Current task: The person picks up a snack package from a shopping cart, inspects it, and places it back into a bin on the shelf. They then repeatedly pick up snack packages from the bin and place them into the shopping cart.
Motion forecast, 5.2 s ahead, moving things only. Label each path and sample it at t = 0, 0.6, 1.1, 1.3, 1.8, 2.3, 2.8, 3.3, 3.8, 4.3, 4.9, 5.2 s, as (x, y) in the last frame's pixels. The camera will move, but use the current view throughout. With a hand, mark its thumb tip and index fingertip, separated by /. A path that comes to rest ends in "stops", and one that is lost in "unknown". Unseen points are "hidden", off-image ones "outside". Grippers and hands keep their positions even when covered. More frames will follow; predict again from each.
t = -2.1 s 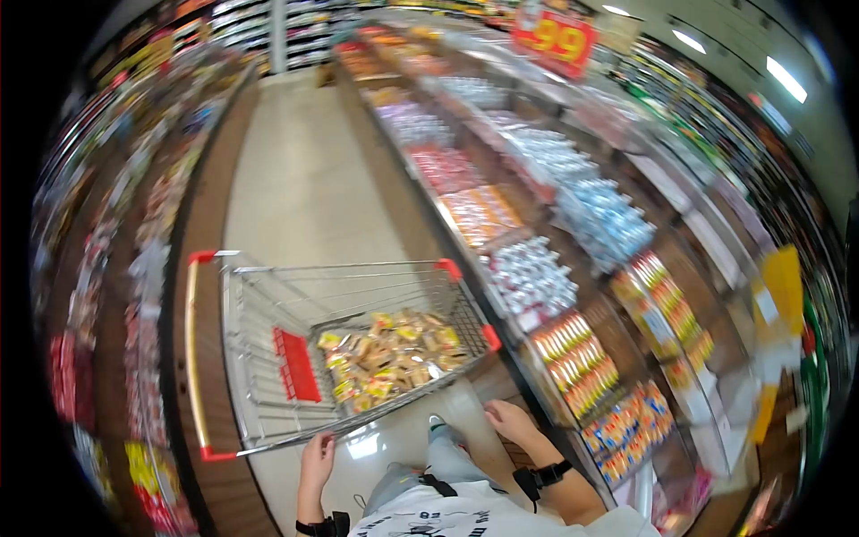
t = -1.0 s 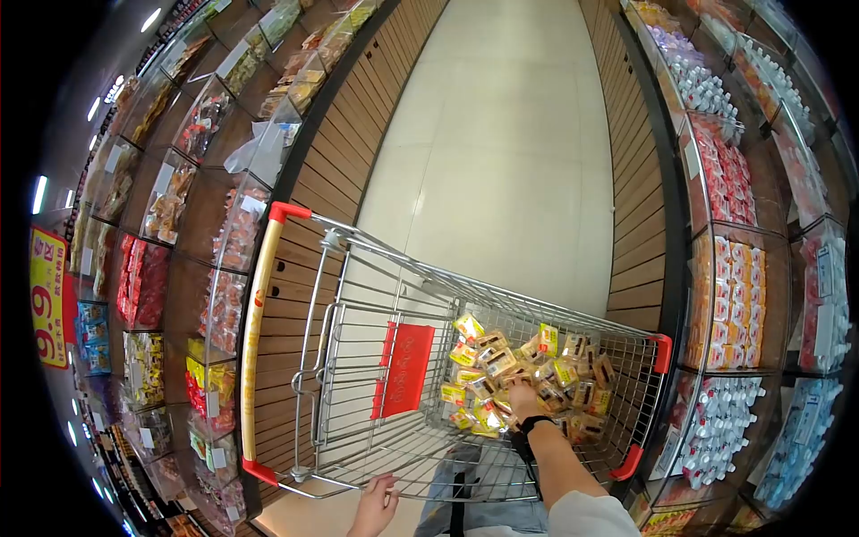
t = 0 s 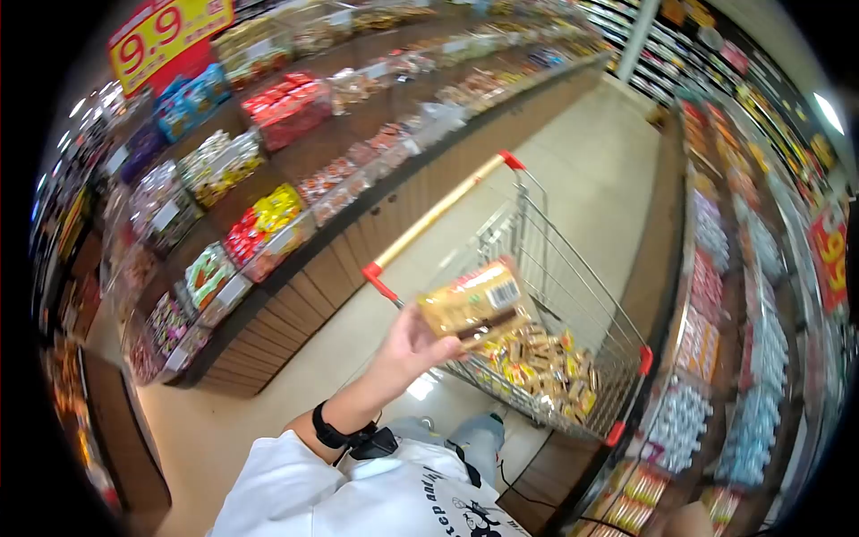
yellow snack cake package: (472, 306) (619, 443) outside outside hidden hidden hidden hidden hidden hidden hidden hidden
left hand: (459, 341)/(452, 298) (591, 480)/(598, 418) outside outside (655, 514)/(651, 516) (641, 501)/(636, 496) (627, 495)/(619, 488) (612, 502)/(606, 496) (584, 484)/(586, 486) (569, 469)/(568, 468) (513, 379)/(514, 372) (508, 362)/(509, 356)

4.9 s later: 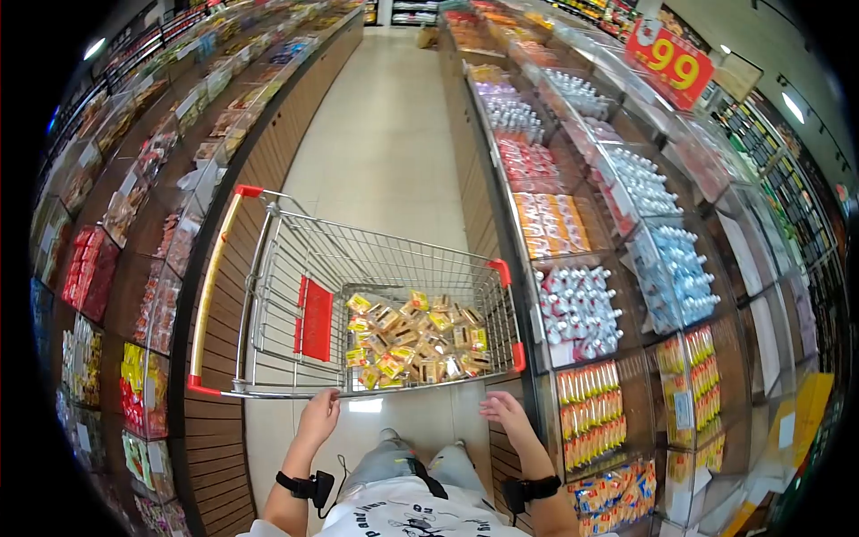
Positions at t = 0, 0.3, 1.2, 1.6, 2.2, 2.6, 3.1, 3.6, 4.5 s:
yellow snack cake package: hidden hidden (441, 309) (410, 277) (322, 311) (241, 423) (363, 459) (559, 503) (733, 480)
left hand: (338, 403)/(337, 394) (331, 386)/(331, 379) (365, 337)/(363, 336) (376, 299)/(371, 295) (312, 329)/(306, 325) (261, 402)/(284, 412) (340, 443)/(358, 423) (536, 504)/(548, 480) (638, 500)/(645, 491)
right hand: (495, 399)/(489, 395) (455, 353)/(451, 354) (442, 304)/(444, 309) (421, 287)/(417, 286) (354, 311)/(349, 310) (263, 410)/(261, 376) (397, 452)/(400, 444) (529, 514)/(533, 498) (732, 488)/(737, 481)

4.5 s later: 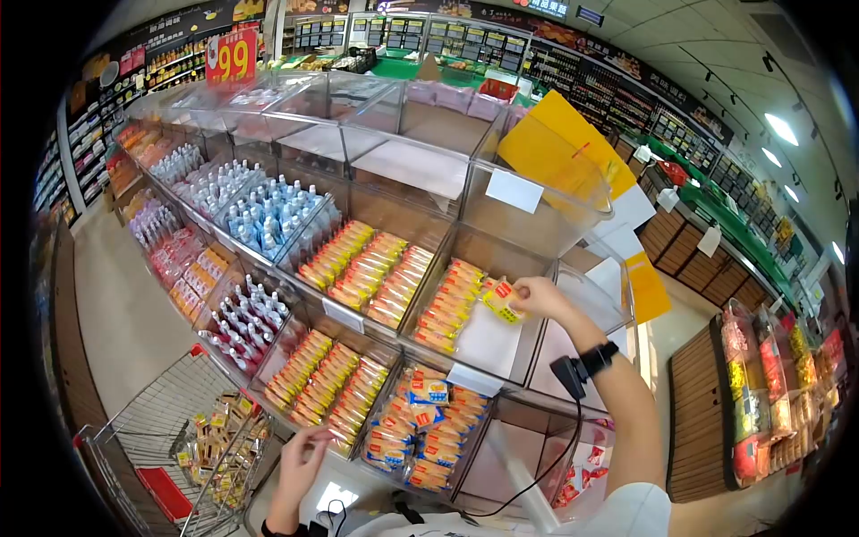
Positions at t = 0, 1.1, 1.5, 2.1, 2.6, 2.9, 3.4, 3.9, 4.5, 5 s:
yellow snack cake package: hidden hidden hidden hidden hidden hidden hidden (229, 423) (150, 418) (120, 490)
left hand: (324, 445)/(324, 431) (288, 462)/(287, 452) (263, 474)/(264, 467) (199, 501)/(195, 489) (170, 522)/(162, 512) (169, 514)/(164, 507) (153, 484)/(153, 483) (147, 464)/(149, 464) (121, 440)/(122, 437) unknown
right hand: (512, 306)/(516, 293) (493, 290)/(496, 288) (494, 299)/(500, 291) (421, 334)/(421, 328) (223, 443)/(221, 437) (203, 432)/(203, 431) (233, 425)/(238, 430) (224, 421)/(227, 421) (155, 410)/(156, 408) (125, 491)/(128, 492)

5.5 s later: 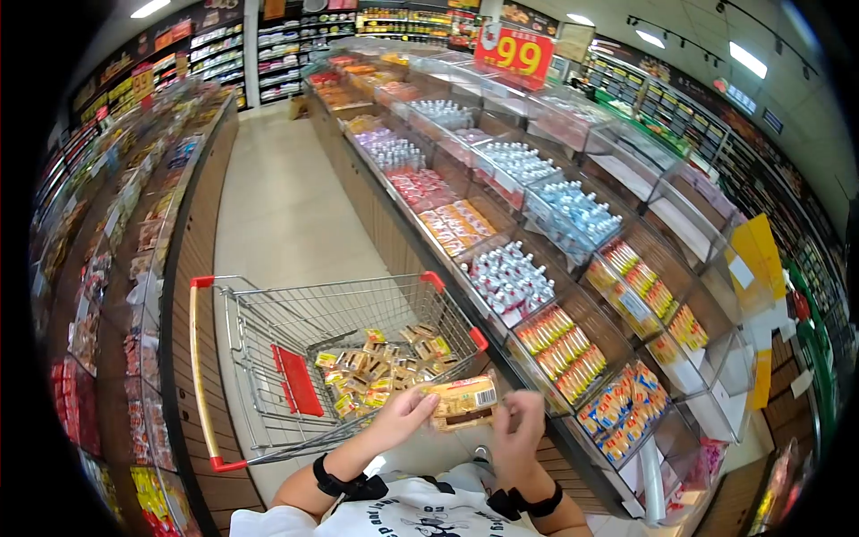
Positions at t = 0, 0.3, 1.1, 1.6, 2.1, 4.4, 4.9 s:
yellow snack cake package: (463, 403) (549, 404) (696, 371) (727, 335) (701, 328) hidden hidden
left hand: (437, 397)/(444, 393) (525, 390)/(523, 397) (668, 360)/(669, 369) (651, 342)/(649, 346) (576, 314)/(576, 317) unknown
right hand: (487, 416)/(492, 402) (567, 401)/(549, 387) (701, 372)/(703, 357) (725, 346)/(729, 335) (702, 340)/(704, 335) unknown

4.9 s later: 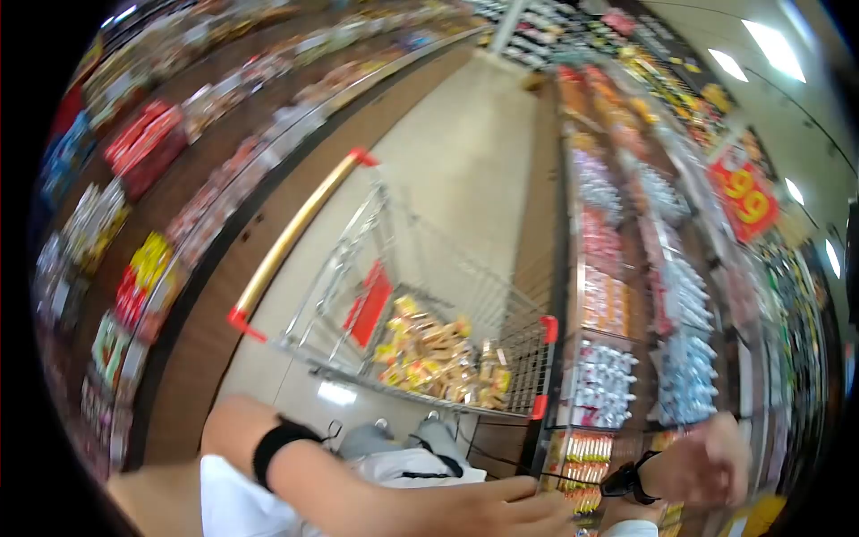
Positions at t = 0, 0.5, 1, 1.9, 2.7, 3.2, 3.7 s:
yellow snack cake package: hidden hidden (463, 336) (467, 292) (317, 479) (528, 500) outside
left hand: outside/(555, 534) (607, 375)/(591, 385) (438, 347)/(437, 335) (451, 302)/(444, 297) (293, 489)/(279, 482) (501, 508)/(506, 486) outside
right hand: (699, 474)/(719, 455) (498, 337)/(497, 324) (459, 342)/(458, 335) (469, 305)/(462, 299) (374, 479)/(364, 465) (479, 529)/(501, 528) outside

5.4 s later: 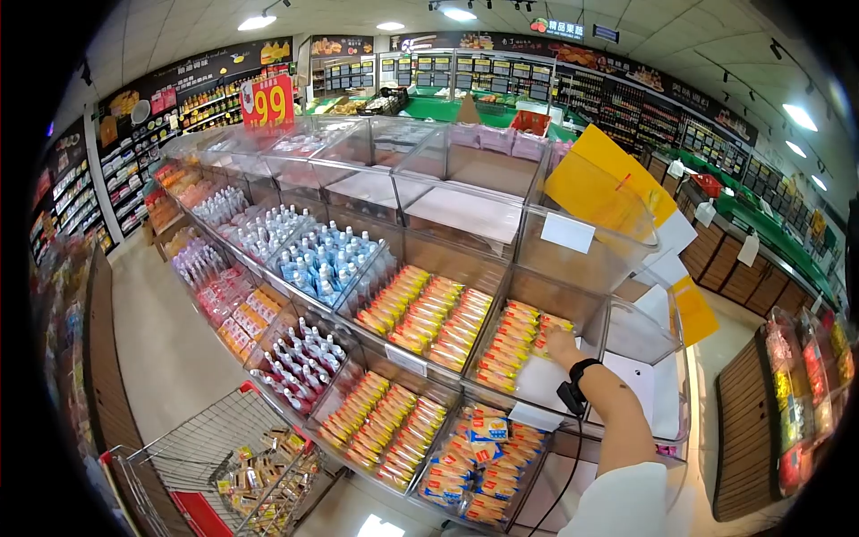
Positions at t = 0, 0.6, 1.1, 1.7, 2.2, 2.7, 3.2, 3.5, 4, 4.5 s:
yellow snack cake package: hidden hidden (546, 340) (523, 366) hidden hidden hidden hidden hidden hidden

